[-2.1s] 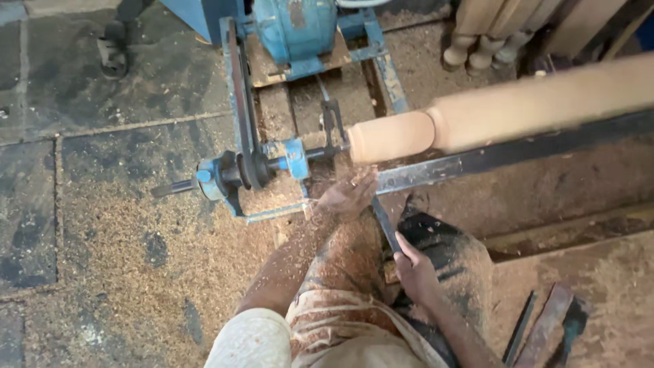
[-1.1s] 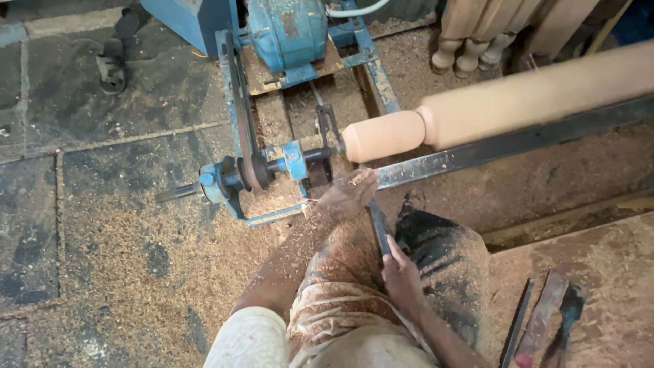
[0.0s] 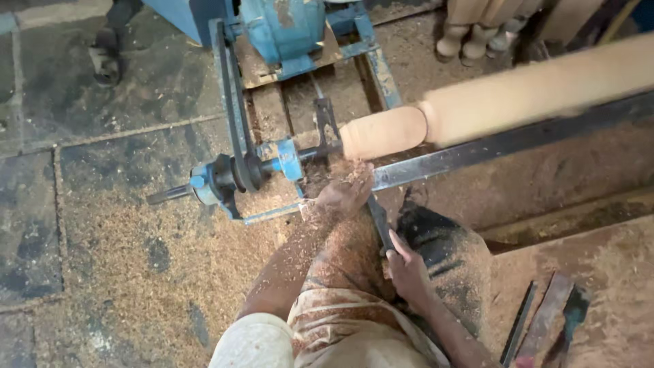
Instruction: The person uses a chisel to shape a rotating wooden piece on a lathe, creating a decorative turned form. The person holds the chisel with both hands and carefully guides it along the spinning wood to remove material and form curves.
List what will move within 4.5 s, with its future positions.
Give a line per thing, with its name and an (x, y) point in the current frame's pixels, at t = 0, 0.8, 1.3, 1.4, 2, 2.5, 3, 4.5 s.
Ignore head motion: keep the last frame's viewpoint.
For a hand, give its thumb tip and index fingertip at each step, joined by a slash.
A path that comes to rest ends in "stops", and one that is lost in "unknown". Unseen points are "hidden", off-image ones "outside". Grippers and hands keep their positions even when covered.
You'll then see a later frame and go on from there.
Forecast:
right hand: (390, 256)/(389, 235) (396, 242)/(394, 222) (383, 256)/(386, 236) (385, 258)/(387, 237) (391, 251)/(391, 229) (390, 250)/(388, 229) (394, 246)/(392, 226) (397, 243)/(395, 221)

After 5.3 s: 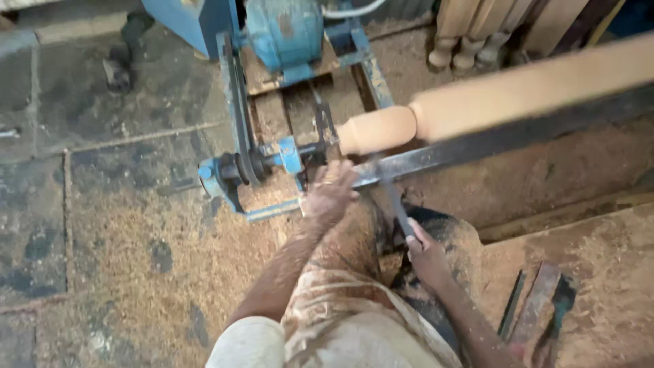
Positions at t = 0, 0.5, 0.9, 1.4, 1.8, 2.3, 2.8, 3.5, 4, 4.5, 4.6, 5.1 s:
long dark steel chisel: (400, 211) (372, 224) (390, 208) (387, 206) (386, 206) (388, 210) (386, 208) (385, 206) (388, 201) (393, 201) (393, 202) (379, 213)
left hand: (356, 197)/(353, 174) (295, 228)/(303, 204) (372, 193)/(392, 176) (372, 188)/(384, 171) (367, 189)/(385, 173) (367, 197)/(377, 173) (340, 193)/(369, 168) (321, 203)/(362, 167) (319, 209)/(355, 162) (362, 191)/(367, 171) (365, 192)/(370, 173) (372, 194)/(377, 181)
right hand: (410, 238)/(410, 219) (380, 248)/(379, 228) (397, 245)/(398, 226) (393, 242)/(395, 224) (394, 239)/(395, 221) (397, 238)/(395, 221) (395, 239)/(396, 220) (398, 239)/(397, 219) (405, 230)/(402, 210) (412, 223)/(406, 204) (413, 221)/(406, 201) (381, 248)/(385, 229)

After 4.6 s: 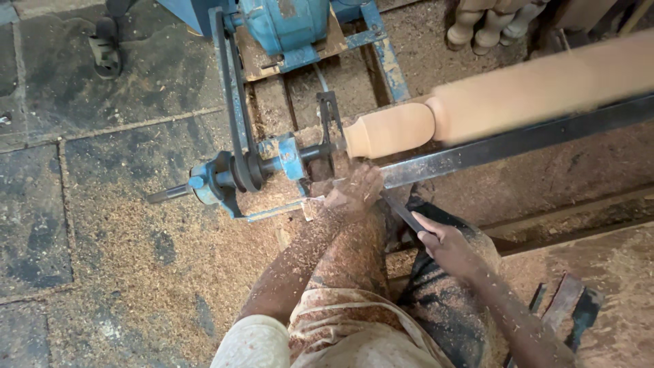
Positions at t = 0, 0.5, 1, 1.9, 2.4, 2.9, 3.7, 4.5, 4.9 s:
long dark steel chisel: (400, 209) (384, 222) (384, 221) (394, 213) (401, 211) (386, 218) (396, 212) (370, 266) (401, 229)
left hand: (369, 193)/(375, 175) (376, 200)/(381, 187) (378, 200)/(383, 184) (371, 197)/(380, 178) (365, 189)/(375, 172) (377, 198)/(381, 184) (365, 195)/(374, 180) (391, 274)/(389, 270) (389, 223)/(387, 220)
right hand: (420, 235)/(413, 211) (385, 262)/(390, 239) (388, 260)/(392, 237) (411, 248)/(409, 223) (421, 241)/(417, 215) (392, 257)/(394, 235) (416, 242)/(410, 217) (414, 290)/(403, 262) (413, 268)/(407, 271)

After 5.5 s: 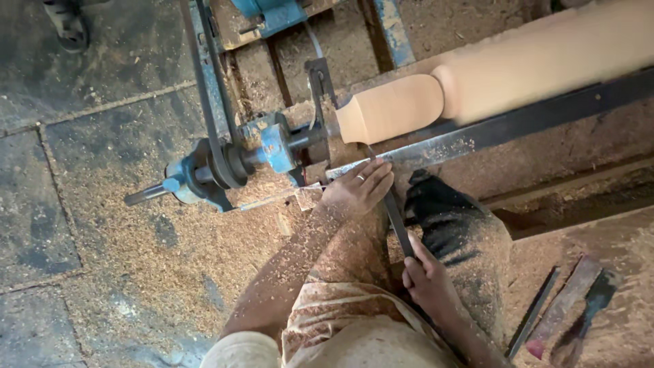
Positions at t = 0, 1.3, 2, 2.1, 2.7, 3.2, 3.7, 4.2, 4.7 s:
long dark steel chisel: (394, 214) (394, 218) (401, 220) (400, 220) (400, 225) (398, 223) (397, 222) (398, 224) (401, 227)

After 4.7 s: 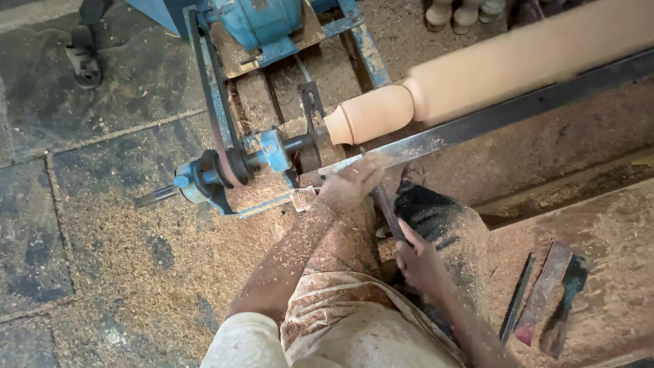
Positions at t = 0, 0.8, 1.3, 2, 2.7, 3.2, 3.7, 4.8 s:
long dark steel chisel: (388, 213) (394, 203) (397, 203) (389, 207) (400, 203) (392, 207) (388, 206) (392, 202)
right hand: (398, 244)/(399, 219) (407, 238)/(404, 213) (414, 234)/(411, 208) (400, 240)/(397, 217) (414, 233)/(410, 207) (400, 236)/(395, 217) (393, 237)/(394, 216) (404, 234)/(399, 213)

